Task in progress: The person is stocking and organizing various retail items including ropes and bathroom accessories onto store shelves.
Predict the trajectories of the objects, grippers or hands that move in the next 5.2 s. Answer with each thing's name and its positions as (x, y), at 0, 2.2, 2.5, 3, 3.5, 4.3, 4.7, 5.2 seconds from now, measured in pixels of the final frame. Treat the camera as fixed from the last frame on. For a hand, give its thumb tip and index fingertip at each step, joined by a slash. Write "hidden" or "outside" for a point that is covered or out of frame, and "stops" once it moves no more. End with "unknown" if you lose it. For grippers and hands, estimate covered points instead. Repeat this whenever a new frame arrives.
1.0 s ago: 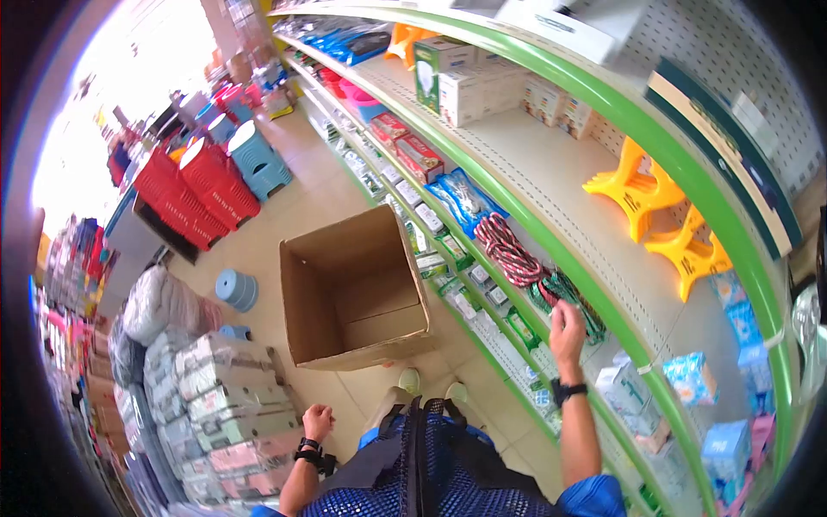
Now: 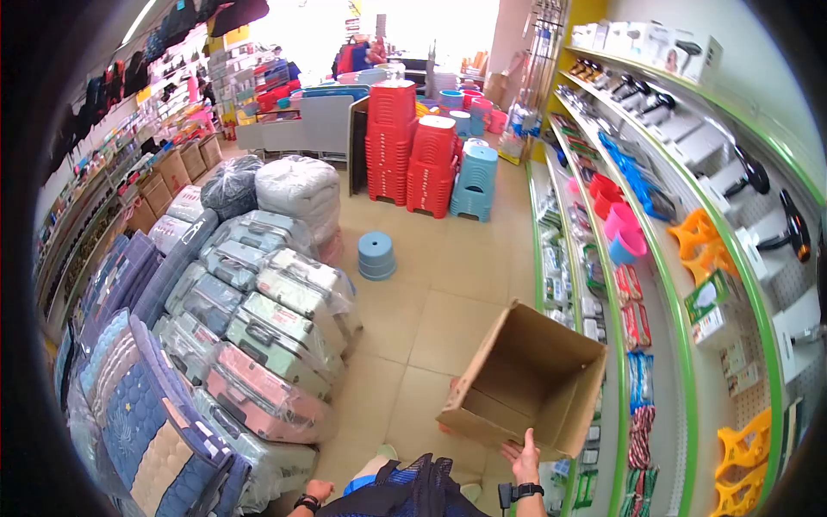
open brown cardboard box: (527, 381) (484, 342) hidden hidden hidden (491, 412) (499, 385) (501, 356)
left hand: (335, 484)/(333, 489) (331, 322)/(327, 332) (336, 320)/(331, 327) (339, 311)/(334, 318) unknown
right hand: (531, 427)/(519, 433) (473, 338)/(474, 348) (469, 340)/(468, 351) (477, 360)/(472, 368) unknown

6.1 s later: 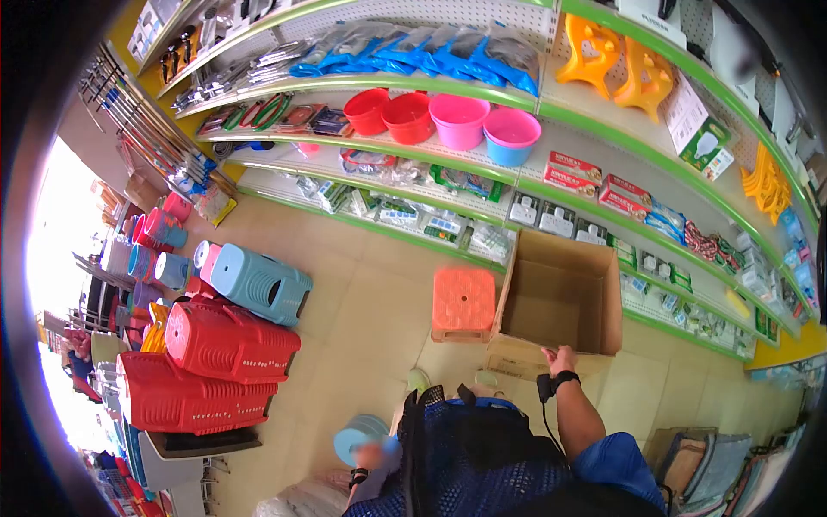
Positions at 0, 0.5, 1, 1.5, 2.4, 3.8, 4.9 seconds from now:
open brown cardboard box: (558, 304) (554, 302) (509, 284) (485, 260) (466, 249) (478, 265) (442, 234)
left hand: (375, 438)/(378, 441) (355, 417)/(357, 420) (346, 390)/(348, 392) (346, 425)/(342, 425) (304, 382)/(303, 382) outside outside
right hand: (561, 341)/(557, 341) (572, 361)/(572, 364) (532, 350)/(531, 353) (491, 324)/(490, 327) (475, 314)/(472, 316) (484, 327)/(503, 328) (402, 263)/(413, 285)

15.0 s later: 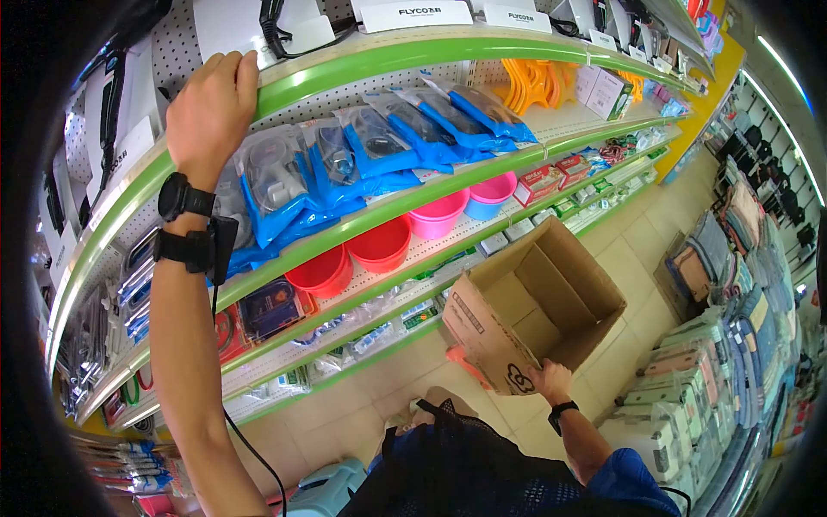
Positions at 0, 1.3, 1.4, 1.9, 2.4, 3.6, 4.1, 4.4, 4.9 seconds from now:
blue and clear shower hose pack: (490, 112) (492, 109) (490, 109) (482, 114) (485, 108) (612, 174) (531, 301) (490, 315) (494, 295)
left hand: (250, 54)/(236, 71) (249, 53)/(234, 76) (250, 52)/(235, 76) (249, 55)/(234, 79) (248, 54)/(233, 79) (213, 73)/(205, 82) (168, 82)/(162, 79) (155, 86)/(156, 78) (138, 104)/(136, 93)
right hand: (531, 365)/(543, 368) (529, 132)/(543, 122) (525, 123)/(540, 117) (510, 114)/(517, 122) (498, 105)/(498, 107) (620, 169)/(618, 162) (537, 295)/(542, 295) (511, 313)/(505, 310) (502, 286)/(497, 290)

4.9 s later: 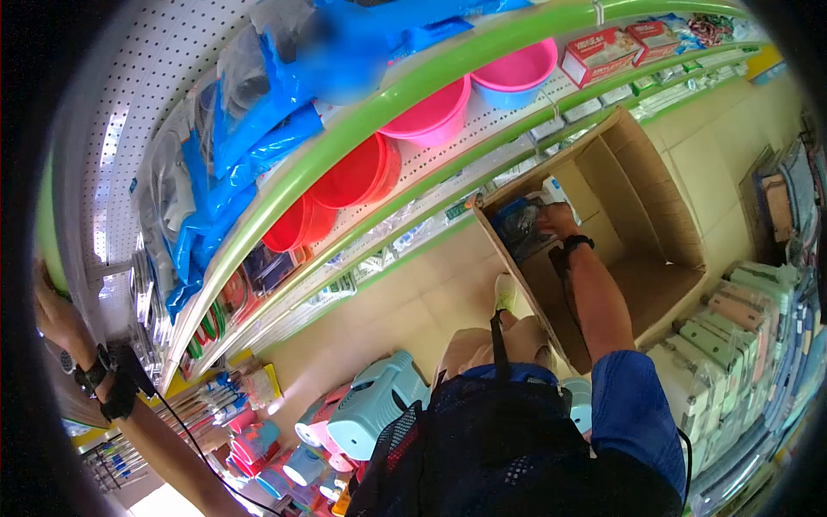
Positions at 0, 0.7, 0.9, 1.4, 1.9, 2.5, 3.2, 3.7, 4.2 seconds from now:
blue and clear shower hose pack: (530, 220) (538, 239) (538, 239) (538, 239) (538, 239) (538, 239) (538, 239) hidden hidden
blue and clear shower hose pack: outside outside outside outside outside outside (603, 252) (533, 221) (528, 229)

